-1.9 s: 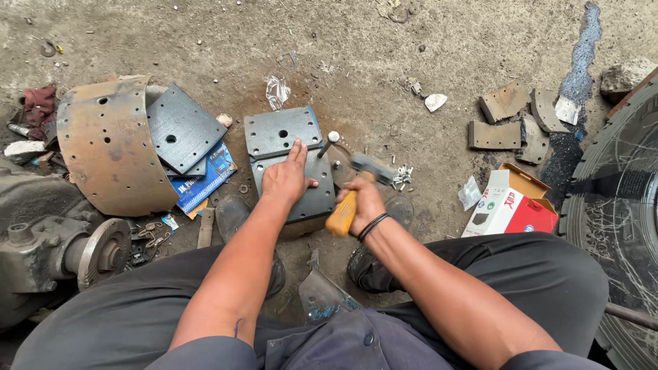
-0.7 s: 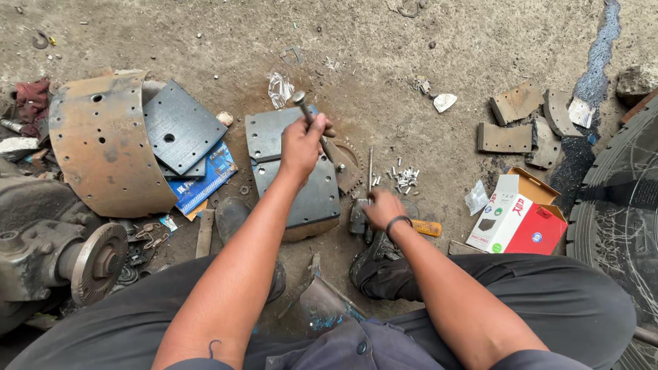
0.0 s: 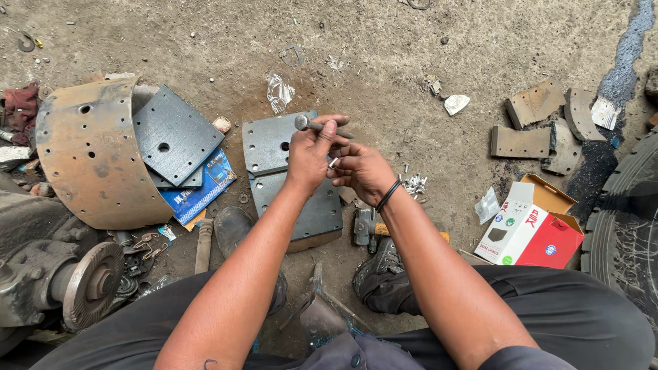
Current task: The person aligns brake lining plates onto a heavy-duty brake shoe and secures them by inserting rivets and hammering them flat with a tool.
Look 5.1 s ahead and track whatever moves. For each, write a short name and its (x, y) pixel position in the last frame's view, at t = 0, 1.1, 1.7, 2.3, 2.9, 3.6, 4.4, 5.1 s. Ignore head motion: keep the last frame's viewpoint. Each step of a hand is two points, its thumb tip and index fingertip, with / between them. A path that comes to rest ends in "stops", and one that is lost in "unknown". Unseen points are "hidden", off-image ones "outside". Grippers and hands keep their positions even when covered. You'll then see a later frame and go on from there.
hammer with yellow handle: (380, 229) (380, 229) (380, 229) (380, 229) (380, 229) (390, 234) (346, 191) (340, 192)
long steel bolt punch: (323, 127) (297, 183) (296, 184) (301, 184) (300, 184) (298, 183) (301, 186) (303, 186)
left hand: (333, 122)/(344, 121) (310, 171)/(303, 186) (307, 171)/(301, 187) (313, 172)/(307, 185) (313, 173)/(306, 185) (310, 171)/(303, 185) (307, 173)/(307, 187) (310, 173)/(313, 187)
right hand: (339, 158)/(334, 151) (327, 174)/(327, 170) (325, 174)/(330, 170) (328, 174)/(337, 171) (328, 171)/(337, 172) (382, 221)/(387, 218) (337, 179)/(348, 172) (338, 185)/(352, 174)

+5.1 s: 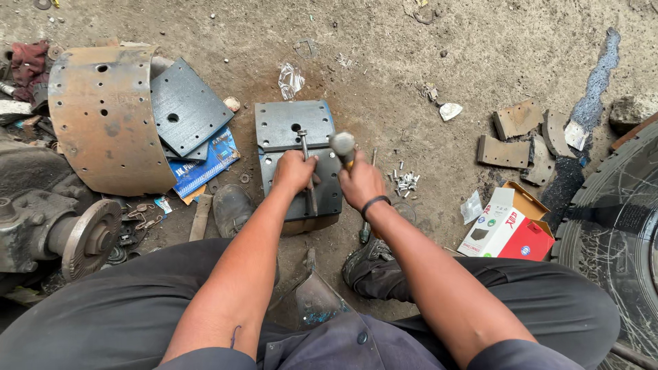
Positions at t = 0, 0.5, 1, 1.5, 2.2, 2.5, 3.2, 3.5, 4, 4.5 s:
hammer with yellow handle: (352, 168) (351, 172) (349, 160) (355, 158) (354, 164) (364, 166) (401, 181) (406, 181) (408, 158) (408, 164)
long steel bolt punch: (307, 170) (310, 171) (305, 170) (309, 167) (308, 172) (308, 170) (342, 127) (344, 126) (348, 136) (296, 132)
left hand: (317, 157)/(317, 171) (317, 159)/(313, 171) (315, 156)/(313, 169) (318, 156)/(315, 167) (318, 158)/(315, 169) (316, 158)/(314, 169) (350, 125)/(340, 133) (349, 128)/(339, 138) (352, 138)/(343, 140) (352, 139)/(345, 139)
right hand: (343, 169)/(356, 160) (342, 173)/(354, 165) (342, 166)/(353, 161) (347, 166)/(358, 156) (345, 165)/(357, 158) (353, 169)/(362, 165) (377, 173)/(383, 175) (378, 171)/(385, 170) (373, 157)/(383, 149) (368, 156)/(380, 155)

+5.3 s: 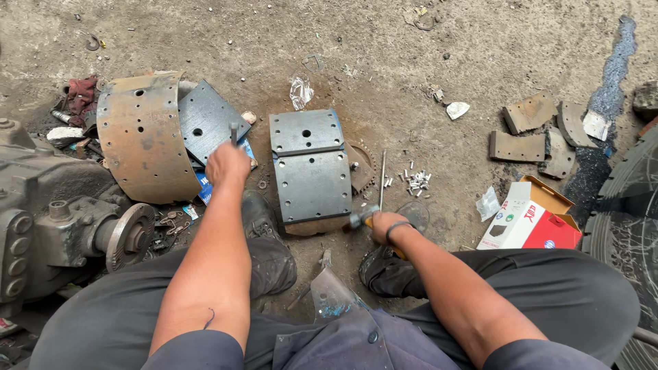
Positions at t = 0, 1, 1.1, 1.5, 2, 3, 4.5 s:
hammer with yellow handle: (374, 222) (387, 220) (387, 220) (387, 220) (387, 220) (387, 220) (399, 220)
long steel bolt punch: (233, 141) (241, 184) stops
brake shoe with new lining plates: (311, 170) (308, 167) (306, 167) (308, 30) (424, 129) (311, 169) (330, 147)
left hand: (242, 148)/(234, 152) (270, 125)/(275, 140) (266, 122)/(272, 139) (237, 10)/(249, 64) (428, 229)/(407, 143) (304, 172)/(310, 179) (325, 154)/(296, 147)
right hand: (375, 230)/(378, 224) (344, 169)/(343, 180) (345, 167)/(344, 177) (406, 86)/(369, 103) (421, 118)/(393, 98) (353, 148)/(344, 155) (380, 217)/(381, 214)

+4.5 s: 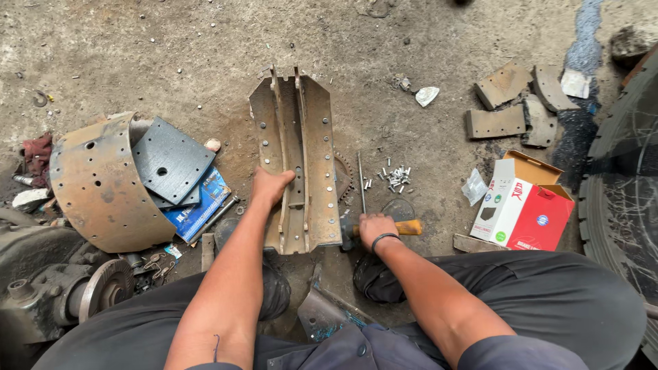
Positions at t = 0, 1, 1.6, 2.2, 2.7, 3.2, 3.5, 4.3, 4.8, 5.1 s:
hammer with yellow handle: (378, 229) (361, 195) (345, 192) (514, 29) (342, 99) (321, 207) (364, 203) (437, 216) stops
brake shoe with new lining plates: (296, 166) (308, 157) (310, 153) (307, 153) (309, 155) (311, 157) (317, 160) (316, 171) (326, 178) (330, 187)
left hand: (291, 175)/(263, 172) (296, 166)/(263, 155) (300, 166)/(266, 155) (297, 163)/(267, 156) (300, 162)/(264, 155) (300, 169)/(283, 168) (308, 171)/(286, 169) (308, 176)/(272, 160) (311, 182)/(286, 156) (315, 188)/(290, 158)
right hand: (363, 226)/(364, 223) (358, 196)/(367, 190) (354, 173)/(359, 166) (471, 103)/(467, 87) (366, 127)/(377, 138) (356, 214)/(362, 206) (383, 213)/(391, 204) (372, 187)/(390, 181) (323, 204)/(322, 212) (328, 214)/(343, 217)

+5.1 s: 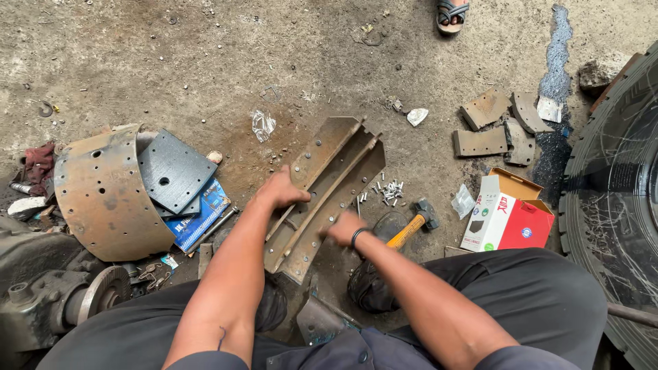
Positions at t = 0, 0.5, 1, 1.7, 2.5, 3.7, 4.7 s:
brake shoe with new lining plates: (322, 197) (313, 196) (314, 191) (309, 189) (312, 194) (307, 189) (289, 201)
left hand: (307, 198)/(283, 168) (306, 197)/(280, 164) (255, 159)/(225, 154) (248, 177)/(246, 163) (245, 181)/(243, 169) (243, 179)/(241, 168) (222, 195)/(216, 199)
right hand: (320, 223)/(334, 226) (360, 130)/(359, 140) (392, 143)/(390, 158) (397, 174)/(389, 180) (379, 169)/(368, 171) (375, 167)/(360, 170) (366, 178)/(347, 183)

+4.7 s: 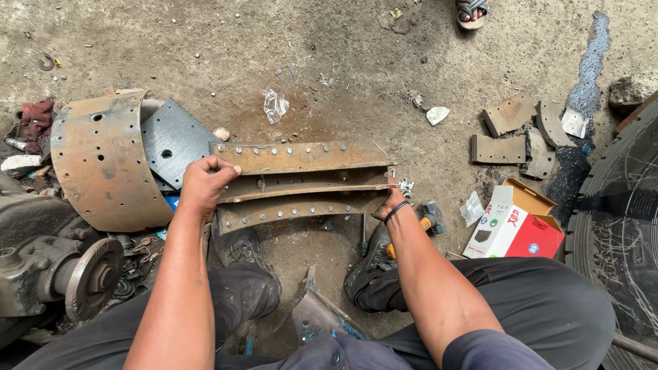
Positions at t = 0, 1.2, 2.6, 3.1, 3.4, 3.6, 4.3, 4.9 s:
hammer with yellow handle: (422, 226) (422, 226) (422, 226) (422, 226) (411, 246) (422, 241) (461, 123) (437, 188)
brake shoe with new lining plates: (302, 185) (307, 186) (312, 183) (308, 194) stops
thick steel drift punch: hidden hidden (187, 259) (187, 259) (169, 261) (159, 262) (96, 271) (369, 157)
left hand: (238, 171)/(232, 174) (265, 149)/(252, 157) (296, 194)/(268, 174) (257, 199)/(235, 181) (191, 227)/(181, 227) (211, 257)/(201, 259) (119, 257)/(110, 264) (393, 162)/(384, 159)
right hand: (383, 170)/(363, 173) (406, 160)/(389, 165) (361, 177)/(386, 147) (368, 166)/(381, 151) (423, 197)/(436, 198) (423, 221)/(427, 227) (443, 118)/(448, 115) (418, 193)/(421, 190)

